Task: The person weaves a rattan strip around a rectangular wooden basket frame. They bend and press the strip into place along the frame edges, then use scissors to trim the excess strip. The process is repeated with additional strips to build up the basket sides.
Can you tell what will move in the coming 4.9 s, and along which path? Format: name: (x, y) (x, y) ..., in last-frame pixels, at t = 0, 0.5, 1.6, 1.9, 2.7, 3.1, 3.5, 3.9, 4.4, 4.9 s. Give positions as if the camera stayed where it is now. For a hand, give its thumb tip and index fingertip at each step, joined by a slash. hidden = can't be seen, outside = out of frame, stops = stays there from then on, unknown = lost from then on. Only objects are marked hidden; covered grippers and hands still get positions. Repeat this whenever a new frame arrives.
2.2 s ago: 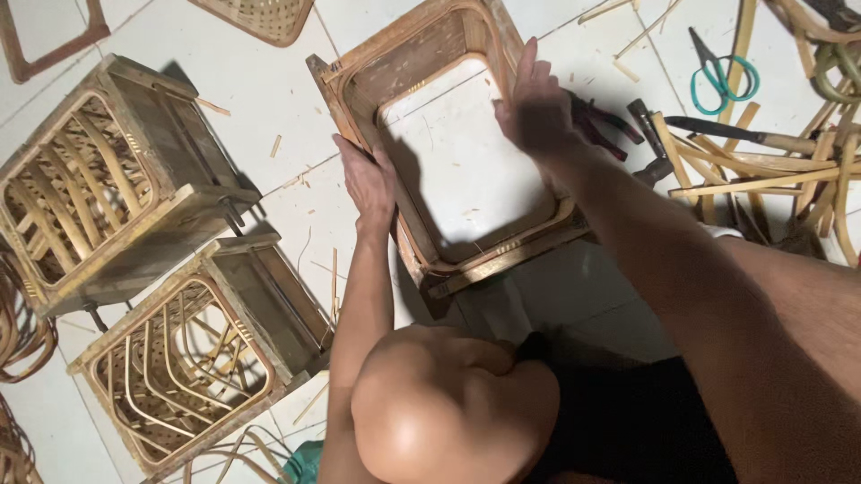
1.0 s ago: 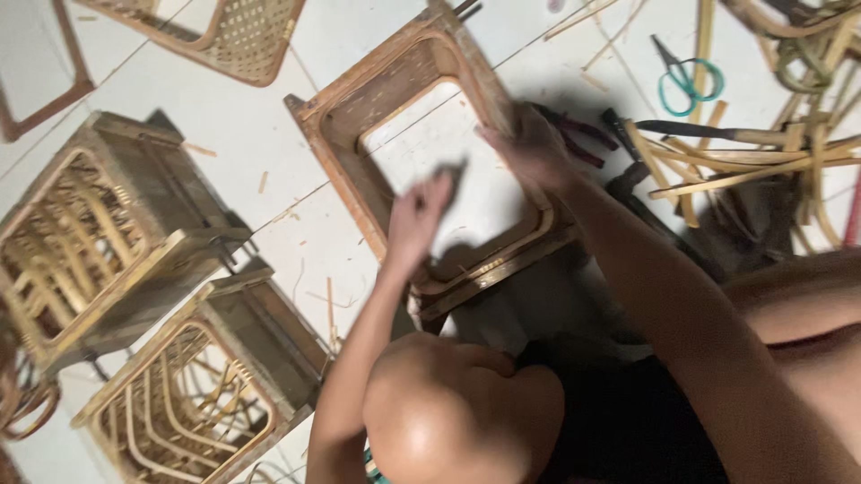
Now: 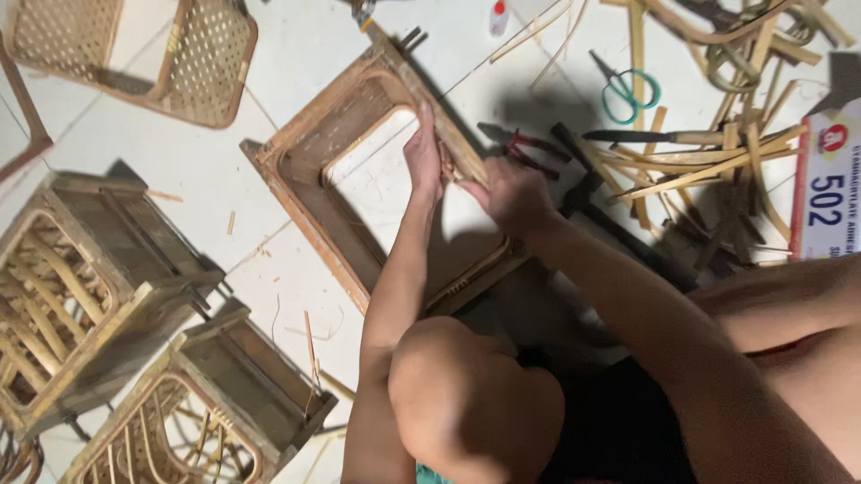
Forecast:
empty rectangular wooden basket mold with rattan rims: (397, 181) (399, 168) (386, 185) (388, 199) (393, 210) (404, 208) (404, 207) (401, 210) (421, 203) (423, 203)
left hand: (426, 113)/(441, 142) (463, 102)/(411, 86) (501, 265)/(500, 256) (506, 271)/(511, 260) (335, 233)/(282, 205) (339, 224)/(274, 193) (328, 231)/(273, 194) (336, 190)/(258, 174) (324, 161)/(265, 139) (277, 108)/(279, 117)
right hand: (462, 191)/(489, 179) (453, 154)/(475, 142) (458, 188)/(486, 158) (459, 184)/(483, 168) (425, 168)/(456, 105) (354, 285)/(361, 284) (346, 288)/(351, 279) (434, 186)/(457, 111) (469, 156)/(471, 117) (463, 156)/(469, 114)

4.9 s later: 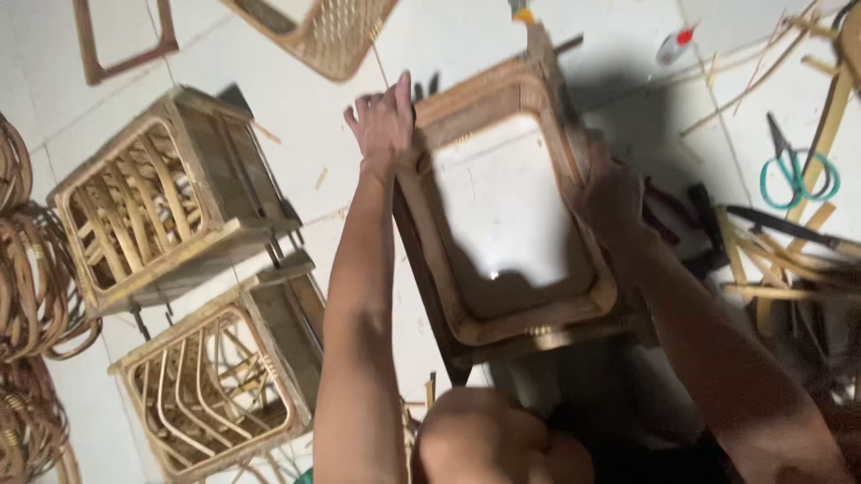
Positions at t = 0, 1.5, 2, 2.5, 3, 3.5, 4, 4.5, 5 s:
empty rectangular wooden basket mold with rattan rims: (509, 208) (476, 188) (482, 176) (477, 196) (497, 198) (495, 208) (511, 213) (520, 223) (516, 213)
left hand: (399, 71)/(392, 79) (485, 478)/(445, 410) (490, 345)/(476, 313) (515, 360)/(496, 337) (411, 203)/(352, 182) (392, 185)/(349, 163) (387, 182)/(363, 145) (387, 176)/(373, 150) (378, 163)/(372, 151)
right hand: (567, 175)/(589, 134) (548, 194)/(577, 170) (538, 252)/(546, 203) (529, 351)/(520, 320) (533, 222)/(551, 193) (534, 211)/(561, 172) (390, 140)/(401, 152) (373, 132)/(381, 137) (380, 129)/(384, 144)

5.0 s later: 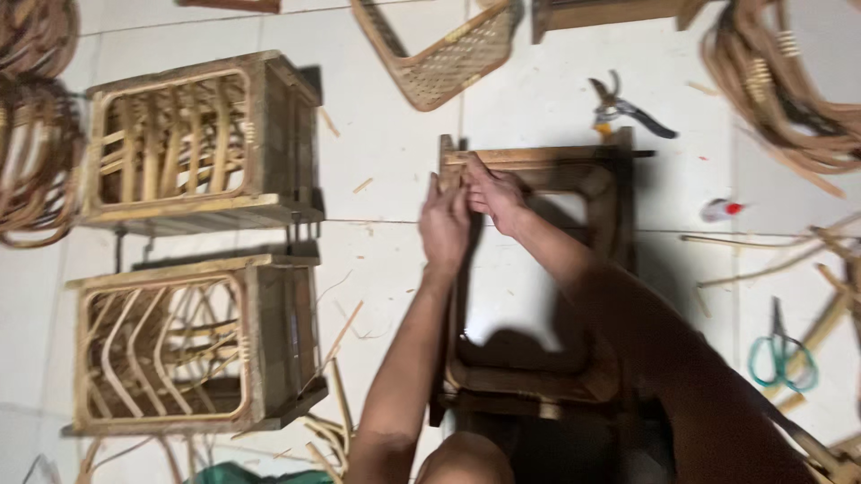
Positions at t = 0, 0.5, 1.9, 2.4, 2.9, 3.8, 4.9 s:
empty rectangular wooden basket mold with rattan rims: (535, 282) (453, 281) (432, 220) (423, 195) stops
left hand: (458, 195)/(455, 182) (468, 386)/(475, 370) (488, 394)/(468, 387) (568, 361)/(533, 319) outside (847, 177)/(854, 161) (732, 246)/(721, 227)
right hand: (468, 165)/(462, 179) (682, 427)/(661, 409) (592, 331)/(605, 286) outside outside outside outside

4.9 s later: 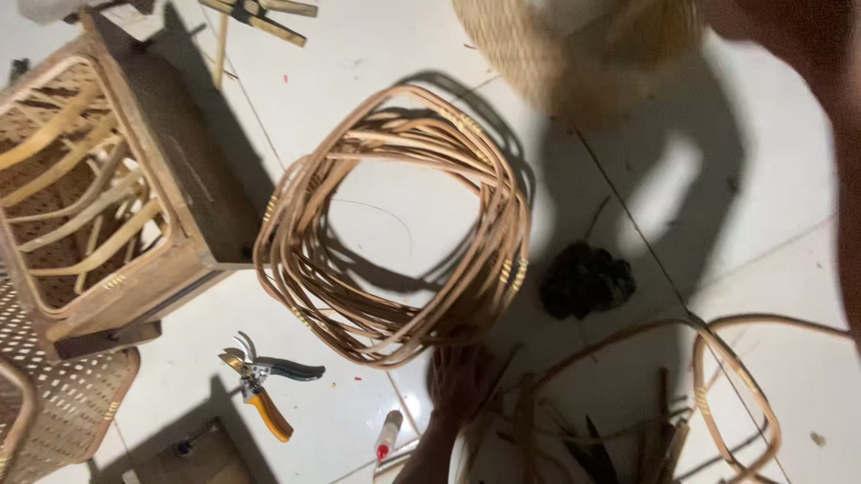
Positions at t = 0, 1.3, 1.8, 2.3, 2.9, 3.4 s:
woven rattan mesh band: (579, 47) outside outside outside outside outside
left hand: (491, 366)/(477, 342) outside/(460, 457) outside outside outside outside

